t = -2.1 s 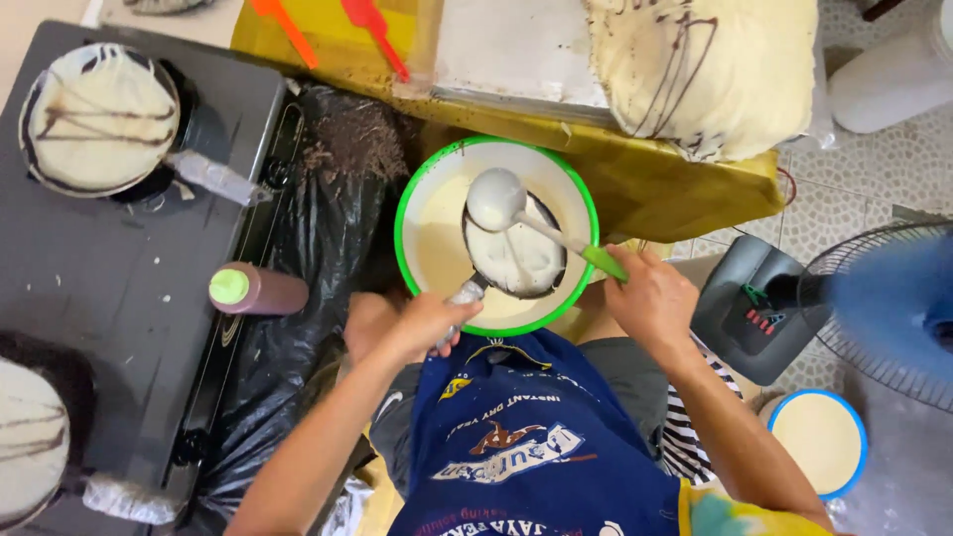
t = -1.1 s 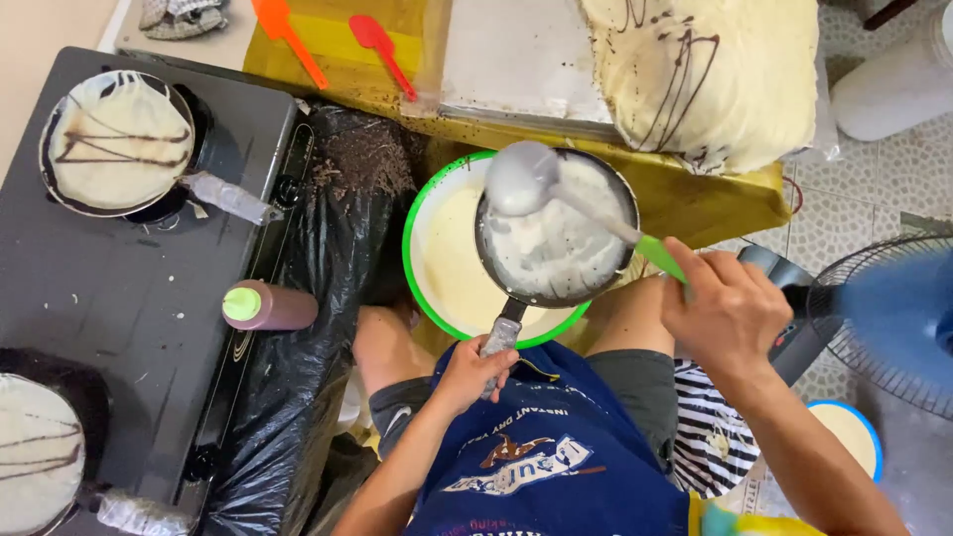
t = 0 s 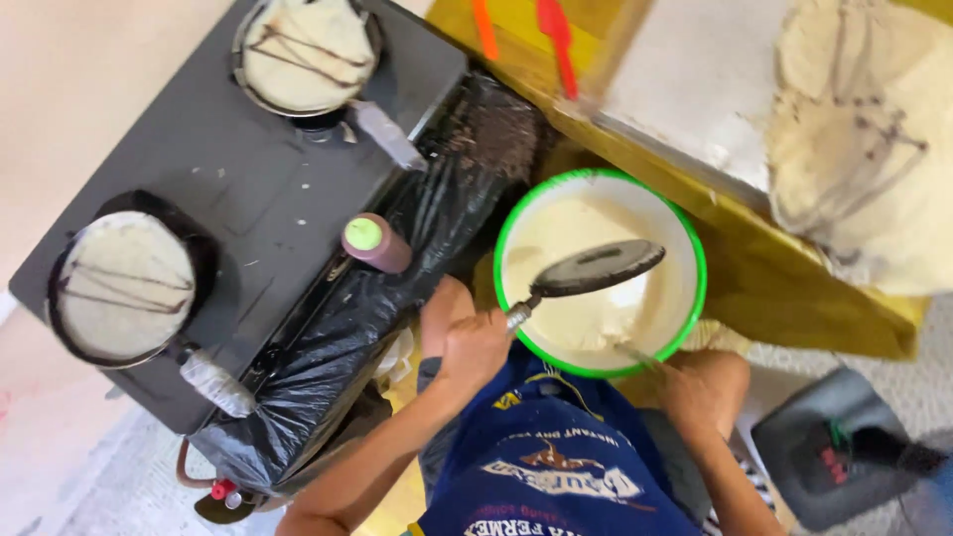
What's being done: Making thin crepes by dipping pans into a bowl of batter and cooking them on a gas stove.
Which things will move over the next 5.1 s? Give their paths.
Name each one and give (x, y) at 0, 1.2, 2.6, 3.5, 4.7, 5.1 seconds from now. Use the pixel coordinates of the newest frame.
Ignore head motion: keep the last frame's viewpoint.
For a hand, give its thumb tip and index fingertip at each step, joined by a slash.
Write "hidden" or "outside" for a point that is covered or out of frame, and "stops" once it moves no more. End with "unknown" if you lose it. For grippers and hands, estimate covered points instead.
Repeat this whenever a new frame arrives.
small black frying pan with wrapped handle: (599, 268) (316, 47) (323, 58) stops
small black frying pan with wrapped handle: (305, 52) (626, 101) (786, 20) outside (927, 11) outside
metal ladle with green handle: (633, 353) (668, 350) stops
thin crepe with chocolate stripes: (307, 52) (624, 107) (804, 94) (773, 102) (879, 59) (879, 59)
left hand: (509, 333)/(496, 327) (349, 122)/(380, 144) (580, 313)/(575, 319) (756, 72)/(746, 51) (828, 79)/(854, 31) (625, 161)/(613, 193)
right hand: (669, 384)/(667, 368) (697, 224)/(681, 237) (874, 108)/(882, 42) (809, 69)/(832, 74) outside (682, 267)/(673, 261)

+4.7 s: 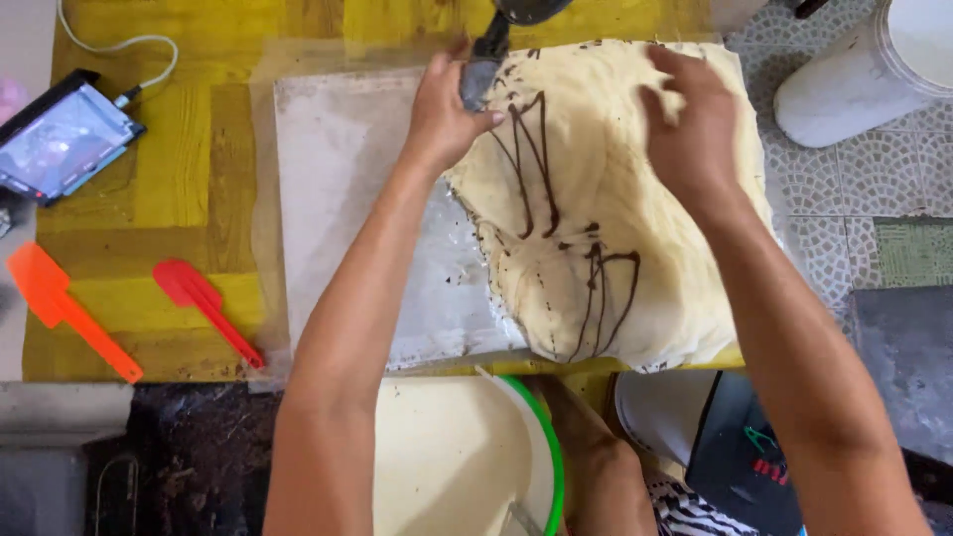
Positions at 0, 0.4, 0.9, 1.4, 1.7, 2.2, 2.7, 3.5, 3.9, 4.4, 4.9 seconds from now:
small black frying pan with wrapped handle: (530, 6) outside outside (395, 519) (488, 474) (323, 513) outside (395, 477) (394, 447) (371, 448) (451, 454)
metal ladle with green handle: (524, 520) (524, 520) (524, 520) (524, 520) (524, 520) (524, 520) (524, 520) (575, 461) outside outside outside
left hand: (495, 118)/(481, 57) outside outside outside outside outside outside outside outside outside outside
right hand: (639, 101)/(645, 55) (480, 455)/(473, 434) outside outside/(493, 475) outside/(575, 465) (439, 521)/(472, 417) outside (653, 433)/(646, 412) (607, 527)/(578, 499) outside outside/(584, 530)

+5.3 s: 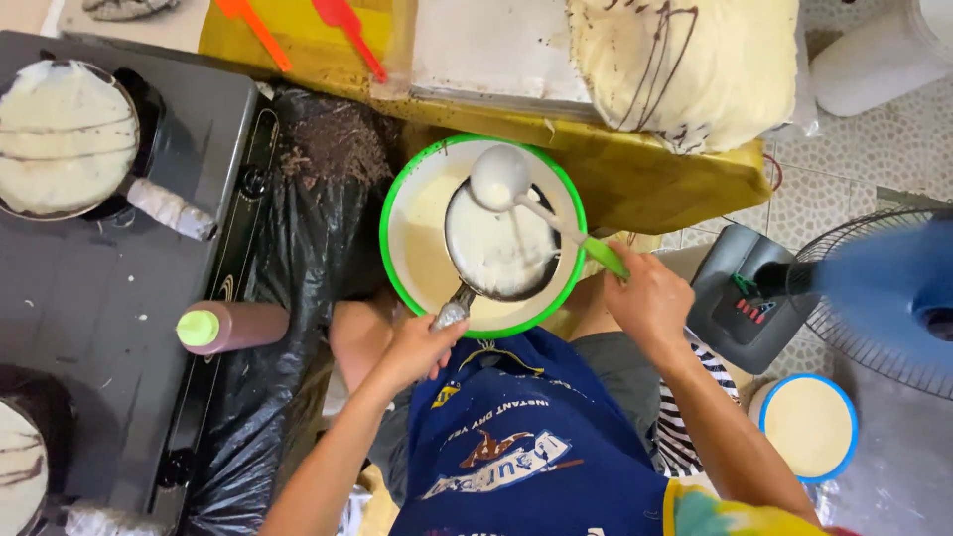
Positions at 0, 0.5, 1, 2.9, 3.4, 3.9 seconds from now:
small black frying pan with wrapped handle: (503, 238) (524, 232) (473, 226) outside hidden hidden
small black frying pan with wrapped handle: (18, 469) (18, 469) (18, 469) (373, 160) outside outside
metal ladle with green handle: (563, 228) (603, 218) (567, 284) hidden (550, 333) (550, 333)
thin crepe with chocolate stripes: (18, 469) (18, 469) (18, 469) (348, 162) (487, 82) (600, 17)
left hand: (463, 324)/(449, 345) (472, 343)/(465, 364) (411, 325)/(386, 334) (58, 474)/(103, 446) unknown
right hand: (615, 275)/(617, 247) (660, 278)/(658, 244) (604, 306)/(619, 302) (500, 258)/(463, 255) (700, 94)/(715, 35) (703, 53)/outside

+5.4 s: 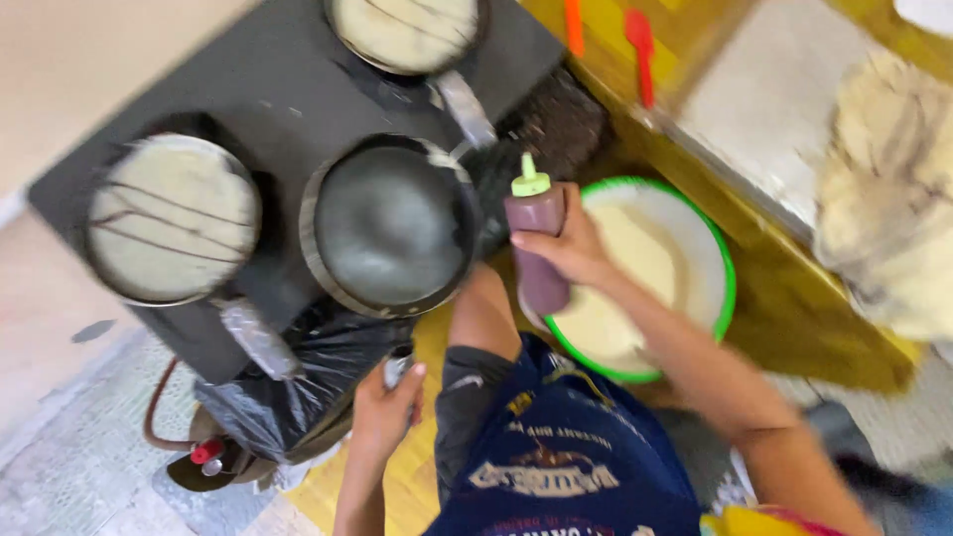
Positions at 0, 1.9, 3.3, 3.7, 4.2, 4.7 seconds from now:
small black frying pan with wrapped handle: (390, 226) (454, 175) outside (722, 297) (513, 230) (572, 254)
metal ladle with green handle: (634, 389) (634, 389) (634, 389) (634, 389) (634, 389) (668, 349)
chocolate squeeze bottle with green cap: (539, 246) hidden (416, 203) stops
red silicone spatula: (642, 54) (640, 49) outside (759, 404) (656, 50) (652, 37)
left hand: (421, 370)/(416, 387) (443, 328)/(443, 330) outside (599, 410)/(587, 403) (486, 371)/(477, 364) (522, 341)/(497, 351)
right hand: (518, 247)/(546, 205) (640, 79)/(650, 51) outside (729, 434)/(737, 414) (651, 110)/(672, 78) (689, 365)/(686, 382)

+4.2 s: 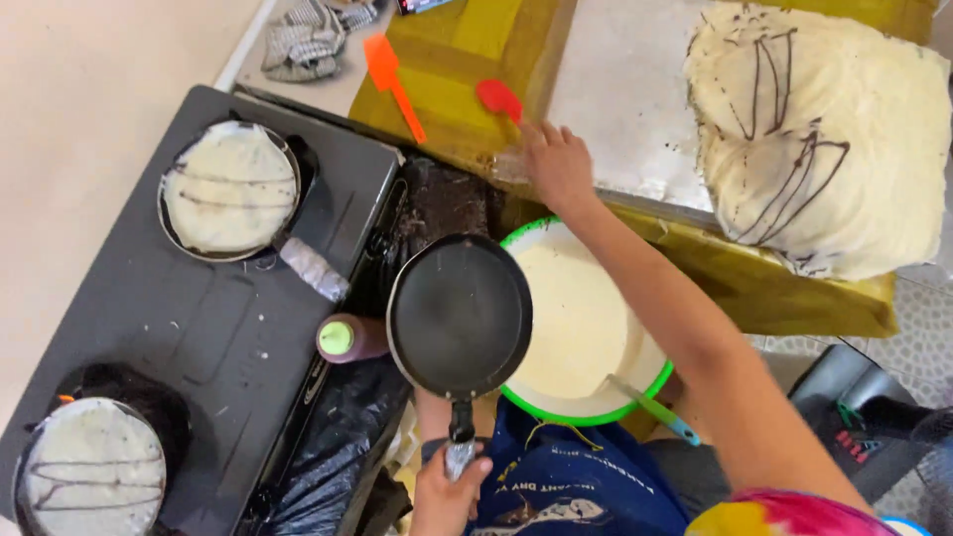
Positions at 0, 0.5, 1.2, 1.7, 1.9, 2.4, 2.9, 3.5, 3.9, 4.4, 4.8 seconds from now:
small black frying pan with wrapped handle: (459, 316) (523, 324) (576, 315) (544, 305) (549, 284) (612, 344) (631, 334) (629, 340) (594, 347) (551, 322) (534, 322)
metal ladle with green handle: (646, 402) (654, 359) (671, 360) (679, 350) (675, 367) (676, 344) (753, 357) (731, 330) (652, 396) (631, 395) (635, 400)
red silicone spatula: (511, 110) (498, 88) stops
left hand: (484, 463)/(476, 457) (508, 417)/(491, 435) (530, 378)/(521, 400) (513, 388)/(523, 411) (553, 396)/(553, 406) (561, 377)/(550, 404) (571, 424)/(559, 437) (561, 425)/(553, 440) (505, 415)/(490, 428) (499, 400)/(489, 403) (531, 407)/(533, 424)
right hand: (531, 162)/(534, 130) (683, 363)/(688, 380) (754, 405)/(737, 368) (761, 382)/(724, 343) (783, 413)/(735, 371) (735, 394)/(730, 357) (795, 424)/(797, 383) (775, 396)/(777, 355) (682, 425)/(670, 400) (662, 405)/(661, 379) (343, 236)/(349, 259)

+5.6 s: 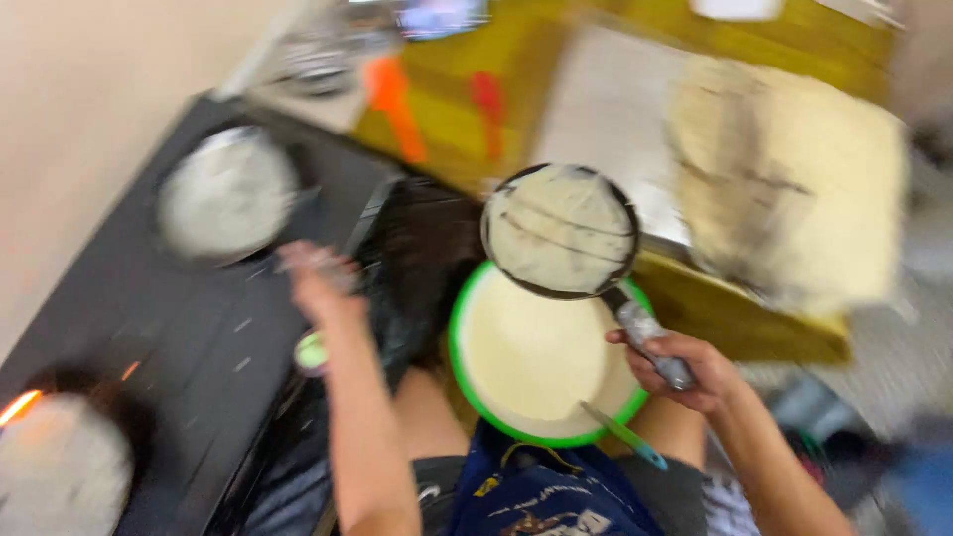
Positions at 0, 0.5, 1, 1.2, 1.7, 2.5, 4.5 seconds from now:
small black frying pan with wrapped handle: (561, 231) (769, 152) (774, 128) (736, 119) (512, 178) (235, 383) (403, 316)
small black frying pan with wrapped handle: (228, 195) (249, 206) stops
chocolate squeeze bottle with green cap: (313, 353) (313, 353) (313, 353) (313, 353) (313, 353) (381, 337) (338, 398)
thin crepe with chocolate stripes: (561, 228) hidden hidden hidden (725, 150) stops
left hand: (285, 252)/(312, 245) (450, 391)/(525, 392) (536, 386)/(558, 399) (556, 390)/(559, 396) (574, 337)/(536, 306) (337, 513)/(339, 513) (425, 472)/(432, 459)
right hand: (655, 345)/(620, 336) (809, 249)/(829, 216) (834, 211)/(844, 170) (819, 189)/(822, 148) (578, 311)/(587, 308) (374, 364)/(387, 308) (515, 152)/(516, 129)

